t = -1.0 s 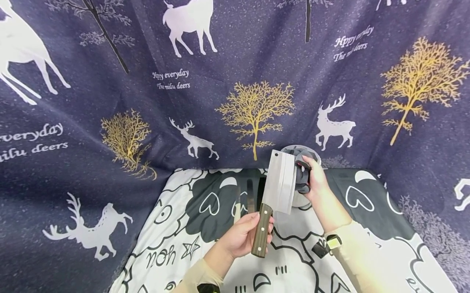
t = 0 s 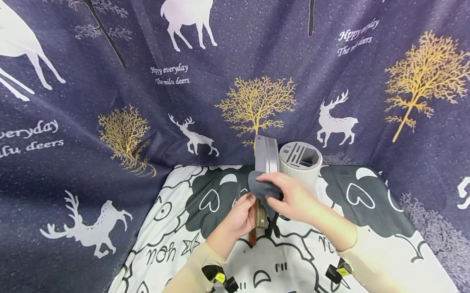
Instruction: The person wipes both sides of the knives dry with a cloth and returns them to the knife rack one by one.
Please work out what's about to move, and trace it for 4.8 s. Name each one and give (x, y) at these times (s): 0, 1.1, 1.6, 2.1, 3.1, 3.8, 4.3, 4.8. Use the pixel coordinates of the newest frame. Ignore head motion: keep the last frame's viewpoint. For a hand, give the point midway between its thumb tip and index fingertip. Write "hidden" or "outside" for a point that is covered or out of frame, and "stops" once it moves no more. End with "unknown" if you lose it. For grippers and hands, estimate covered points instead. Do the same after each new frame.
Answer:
cleaver with wooden handle: (265, 168) (267, 179) (270, 176) (269, 181) (272, 181) (267, 173) (266, 179) (261, 179)
gray and pink cloth: (263, 190) (262, 217) (265, 200) (263, 217) (262, 220) (263, 197) (262, 211) (268, 233)
left hand: (260, 191) (261, 197) (262, 196) (262, 200) (261, 205) (260, 197) stops
right hand: (263, 188) (265, 223) (268, 202) (266, 223) (267, 227) (267, 200) (265, 218) (273, 236)

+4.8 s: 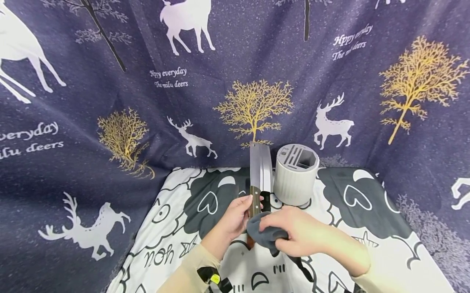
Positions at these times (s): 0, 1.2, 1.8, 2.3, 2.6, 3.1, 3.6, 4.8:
gray and pink cloth: (265, 234) (277, 214) (275, 219) (274, 222) (272, 223) (268, 229) (264, 235) (270, 216)
left hand: (258, 198) (259, 201) (258, 211) (255, 209) (254, 208) (251, 204) (248, 194) (254, 198)
right hand: (270, 236) (284, 199) (280, 208) (275, 205) (274, 205) (270, 212) (268, 215) (270, 199)

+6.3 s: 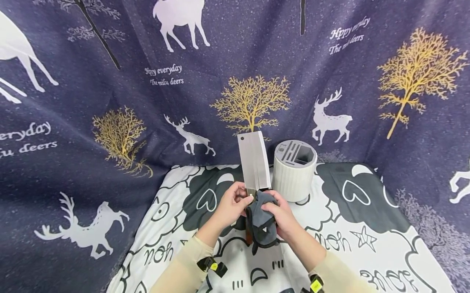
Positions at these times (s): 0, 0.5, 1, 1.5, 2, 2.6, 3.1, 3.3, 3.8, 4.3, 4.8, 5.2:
cleaver with wooden handle: (254, 175) (255, 172) (254, 171) (251, 170) (248, 169) (238, 161) (235, 161) (236, 161) (239, 161) (238, 158) (238, 150) (240, 146)
gray and pink cloth: (262, 220) (261, 218) (256, 227) (254, 229) (253, 226) (262, 229) (312, 219) (333, 222) (359, 232) (360, 229) (357, 232) (357, 232)
left hand: (250, 194) (250, 192) (248, 190) (246, 189) (248, 200) (240, 192) (235, 188) (236, 188) (235, 186) (230, 182) (219, 168) (219, 155)
right hand: (261, 201) (261, 200) (258, 210) (256, 214) (255, 211) (263, 214) (307, 201) (326, 205) (349, 217) (348, 218) (327, 188) (304, 173)

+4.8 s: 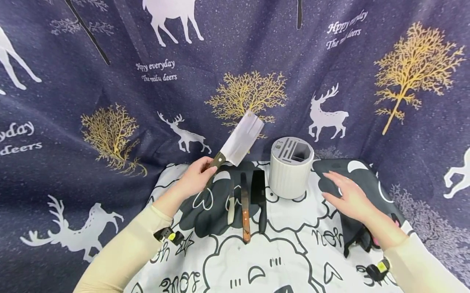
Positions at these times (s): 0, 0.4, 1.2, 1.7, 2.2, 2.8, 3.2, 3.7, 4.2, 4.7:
cleaver with wooden handle: (234, 148) (236, 144) (253, 130) (260, 135) (264, 134) (271, 133) (277, 134) (283, 135) (284, 143) (287, 142)
left hand: (215, 167) (215, 153) (230, 129) (242, 130) (249, 123) (267, 109) (281, 110) (289, 119) (293, 126) (295, 126)
right hand: (324, 185) (301, 171) (295, 170) stops

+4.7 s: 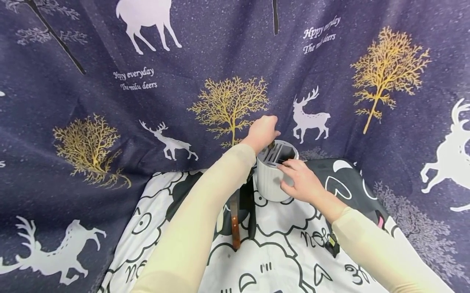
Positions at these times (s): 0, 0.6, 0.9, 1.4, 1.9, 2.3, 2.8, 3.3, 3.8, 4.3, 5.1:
gray and pink cloth: (337, 233) (337, 233) (337, 233) (337, 233) (343, 224) (346, 224) (354, 221) stops
left hand: (278, 129) (275, 142) (250, 170) (212, 199) (217, 220) (219, 219) (219, 221) (215, 220) (213, 220) (213, 217) (214, 216)
right hand: (279, 174) (278, 174) (278, 173) (293, 187) (331, 207) (335, 215) (329, 217) (330, 216) (331, 216) (332, 216) (339, 218)

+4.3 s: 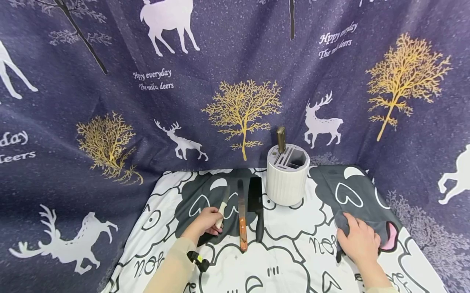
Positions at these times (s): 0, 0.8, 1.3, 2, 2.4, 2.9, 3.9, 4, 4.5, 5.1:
gray and pink cloth: (366, 228) (363, 229) (362, 227) (363, 191) (302, 176) (252, 197) (259, 188) (259, 188) (254, 200) (251, 205)
small white-handled knife: (223, 206) (224, 207) (223, 208) (232, 201) (244, 198) (251, 215) (252, 210) (252, 210) (249, 216) (247, 220)
left hand: (222, 218) (222, 217) (224, 217) (234, 213) (246, 209) (256, 212) (254, 220) stops
right hand: (343, 222) (350, 225) (361, 219) (365, 180) (300, 170) (251, 199) (258, 186) (258, 186) (253, 199) (249, 204)

